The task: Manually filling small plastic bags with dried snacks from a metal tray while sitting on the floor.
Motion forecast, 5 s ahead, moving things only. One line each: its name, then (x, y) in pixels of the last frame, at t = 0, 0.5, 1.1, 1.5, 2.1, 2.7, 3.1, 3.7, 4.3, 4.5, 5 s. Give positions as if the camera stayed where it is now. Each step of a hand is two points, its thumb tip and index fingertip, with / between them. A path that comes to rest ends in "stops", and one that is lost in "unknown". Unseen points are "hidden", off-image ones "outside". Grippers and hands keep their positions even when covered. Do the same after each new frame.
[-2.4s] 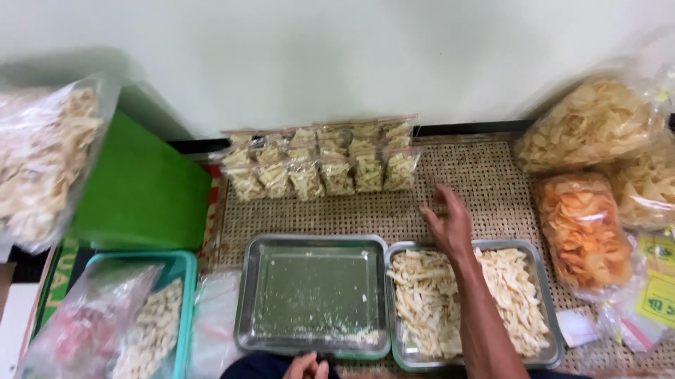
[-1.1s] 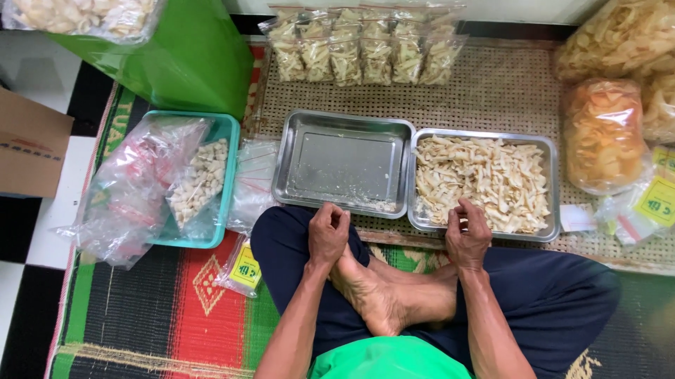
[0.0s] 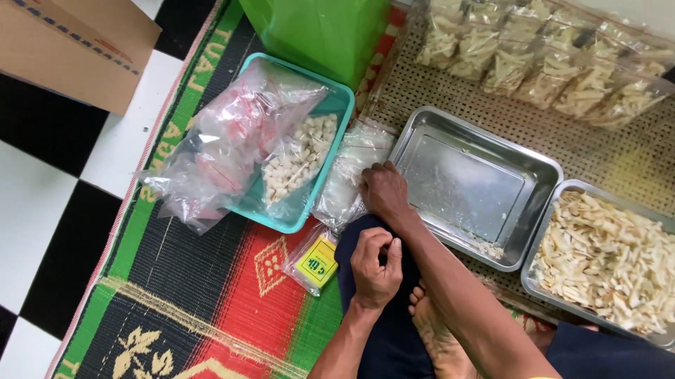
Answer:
small clear zip bag: hidden (361, 180) (450, 211) (515, 262) (589, 309) (581, 276) (578, 289) (585, 287) (601, 307) (589, 300) (586, 307)
left hand: (394, 235)/(392, 241) (400, 233)/(398, 238) (446, 218)/(441, 211) (517, 238)/(511, 244) (602, 307)/(620, 285) (565, 270)/(559, 270) (564, 292)/(567, 293) (596, 301)/(593, 300) (562, 298)/(655, 280) (545, 292)/(616, 274) (583, 341)/(606, 284)
right hand: (363, 185)/(368, 187) (364, 178)/(363, 178) (461, 217)/(454, 225) (552, 233)/(537, 230) (589, 298)/(576, 296) (579, 296)/(584, 306) (596, 285)/(595, 289) (562, 291)/(580, 279) (599, 313)/(606, 292) (613, 306)/(615, 290) (613, 306)/(609, 299)

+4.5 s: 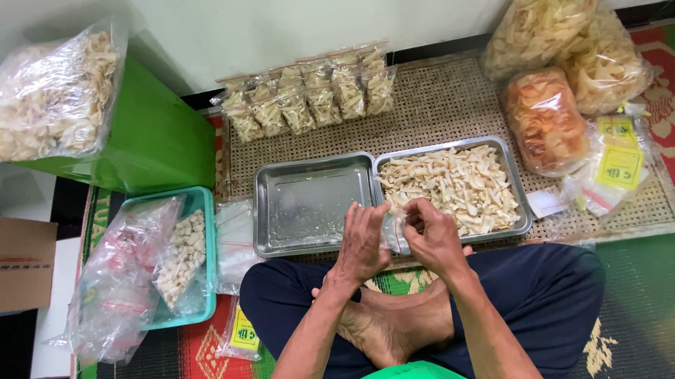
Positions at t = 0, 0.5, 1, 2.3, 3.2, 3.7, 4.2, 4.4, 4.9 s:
small clear zip bag: (394, 232) (389, 238) (393, 237) (388, 233) (366, 226) (379, 223) (400, 213) (402, 212) (414, 206)
left hand: (376, 243)/(389, 205) (396, 263)/(383, 215) (411, 271)/(378, 208) (414, 253)/(383, 203) (388, 237)/(363, 207) (400, 236)/(374, 203) (416, 229)/(396, 194) (421, 225)/(402, 193) (427, 215)/(415, 186)
right hand: (408, 226)/(402, 214) (408, 226)/(403, 223) (402, 229)/(402, 233) (391, 224)/(395, 225) (403, 225)/(409, 212) (426, 216)/(428, 209) (428, 212)/(434, 201) (416, 220)/(416, 213) (416, 208)/(418, 204)

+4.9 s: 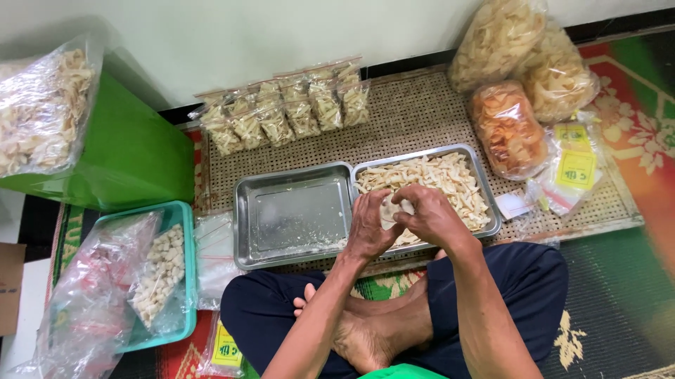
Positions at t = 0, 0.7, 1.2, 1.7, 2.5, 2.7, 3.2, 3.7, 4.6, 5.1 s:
small clear zip bag: (390, 213) (386, 202) (397, 204) (390, 206) (387, 215) (387, 216) (387, 220) (384, 218) (367, 221) (387, 214)
pinch of pale snack strips: hidden hidden hidden hidden hidden hidden hidden hidden (413, 215) (405, 199)
left hand: (403, 221)/(391, 194) (391, 202)/(379, 187) (394, 194)/(386, 184) (384, 206)/(386, 190) (382, 210)/(383, 203) (378, 213)/(380, 207) (395, 248)/(363, 190) (405, 227)/(383, 211) (387, 237)/(362, 204) (400, 229)/(380, 200)
right hand: (391, 214)/(393, 211) (429, 211)/(423, 196) (431, 222)/(427, 207) (397, 207)/(389, 190) (385, 211)/(392, 209) (391, 216)/(396, 208) (397, 214)/(399, 215) (391, 200)/(401, 207) (412, 218)/(412, 214) (405, 207)/(406, 198)

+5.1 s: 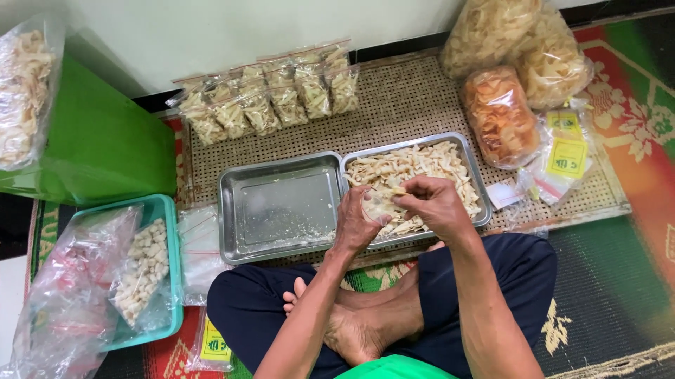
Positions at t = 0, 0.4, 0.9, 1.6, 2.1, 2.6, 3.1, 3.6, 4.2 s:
small clear zip bag: (377, 206) (374, 204) (378, 205) (384, 203) (378, 202) (342, 200) (354, 206) (378, 201) (383, 198)
pinch of pale snack strips: (394, 192) (390, 205) hidden hidden hidden hidden hidden hidden hidden
left hand: (390, 222)/(370, 192) (388, 216)/(366, 196) (390, 218)/(376, 194) (396, 215)/(376, 195) (395, 209)/(375, 190) (370, 203)/(339, 182) (379, 217)/(351, 189) (396, 212)/(371, 185) (395, 205)/(383, 181)
right hand: (394, 200)/(396, 191) (390, 210)/(387, 207) (381, 209)/(386, 209) (396, 178)/(390, 172) (384, 200)/(378, 190) (382, 234)/(377, 213) (398, 212)/(396, 205) (382, 194)/(387, 183) (381, 201)/(380, 193)

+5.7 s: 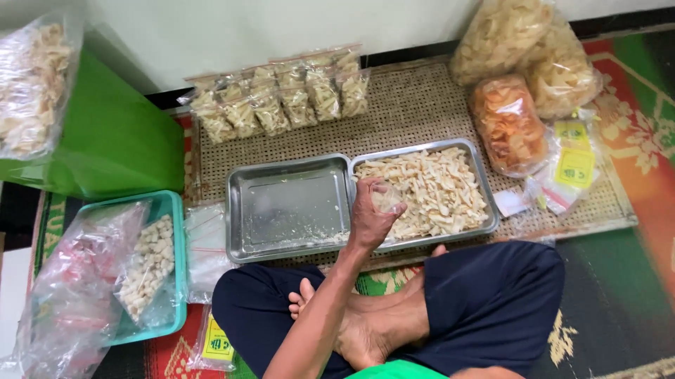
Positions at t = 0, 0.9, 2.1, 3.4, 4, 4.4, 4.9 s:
small clear zip bag: (385, 199) (360, 200) (387, 207) (367, 205) (386, 208) (386, 208) (393, 206)
left hand: (406, 207)/(380, 181) (383, 210)/(357, 184) (407, 216)/(389, 192) (391, 215)/(366, 190) (403, 222)/(388, 195) (405, 217)/(389, 196) (407, 216)/(392, 194)
right hand: (420, 332)/(413, 328) (393, 231)/(394, 227) (388, 199)/(385, 195) (407, 219)/(408, 210) (392, 211)/(389, 201) (391, 210)/(385, 200) (399, 201)/(403, 203)

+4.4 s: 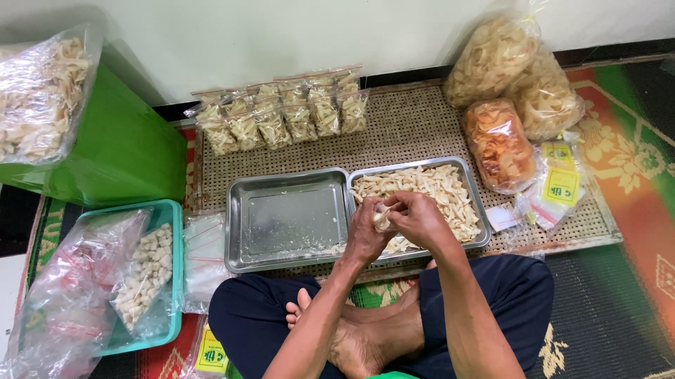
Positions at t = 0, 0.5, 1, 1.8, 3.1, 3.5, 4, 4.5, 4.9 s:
small clear zip bag: (382, 218) (388, 216) (393, 216) (380, 209) (368, 211) (359, 215) (371, 219) (384, 218) (382, 220)
left hand: (400, 227)/(385, 207) (402, 226)/(388, 205) (386, 226)/(357, 193) (368, 207)/(366, 202) (391, 225)/(363, 207) (393, 230)/(353, 196) (389, 225)/(370, 213) (398, 222)/(385, 208) (400, 224)/(387, 208)
right hand: (387, 220)/(381, 210) (395, 211)/(398, 214) (402, 205)/(401, 210) (410, 207)/(400, 190) (396, 218)/(400, 214) (377, 238)/(378, 219) (395, 230)/(399, 224) (409, 215)/(412, 203) (395, 225)/(395, 219)

